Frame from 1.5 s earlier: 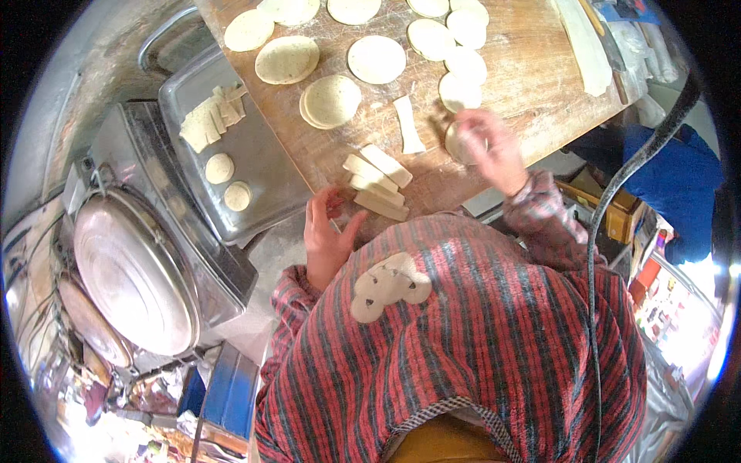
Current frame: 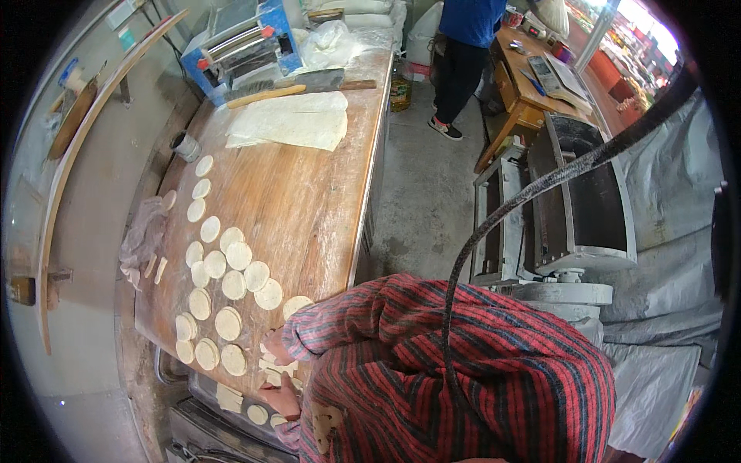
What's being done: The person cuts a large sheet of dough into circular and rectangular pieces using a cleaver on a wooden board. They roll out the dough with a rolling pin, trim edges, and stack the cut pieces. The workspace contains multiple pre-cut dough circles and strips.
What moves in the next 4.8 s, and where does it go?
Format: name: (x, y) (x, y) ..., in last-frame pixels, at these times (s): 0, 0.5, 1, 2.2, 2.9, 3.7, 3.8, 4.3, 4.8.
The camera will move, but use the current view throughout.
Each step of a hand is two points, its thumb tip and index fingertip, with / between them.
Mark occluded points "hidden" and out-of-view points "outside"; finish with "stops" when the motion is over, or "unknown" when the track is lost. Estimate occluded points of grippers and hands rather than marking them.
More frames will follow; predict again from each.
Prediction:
bunch of dough strips: (281, 373) (292, 374) (302, 368) (221, 396) stops
stack of round dough pieces: (298, 309) (298, 309) (298, 309) (298, 309) (304, 316) (288, 334) (289, 331) (286, 331) hidden
round dough piece: (232, 238) (232, 238) (232, 238) (232, 238) (232, 238) (232, 238) (232, 238) (264, 237) (271, 235)
round dough piece: (239, 255) (239, 255) (239, 255) (239, 255) (239, 255) (239, 255) (239, 255) (251, 249) (254, 244)
left hand: (284, 374)/(272, 384) (275, 368)/(274, 369) (278, 377)/(285, 363) (277, 373)/(249, 371) (324, 331)/(288, 329) (306, 323)/(270, 332) (303, 319)/(268, 329) (300, 312)/(268, 333) (300, 311)/(270, 333)
right hand: (280, 361)/(271, 341) (283, 364)/(279, 355) (289, 357)/(294, 359) (293, 368)/(274, 360) (321, 246)/(303, 223) (289, 243)/(271, 227) (258, 245)/(242, 235) (271, 228)/(261, 222) (279, 248)/(257, 223)

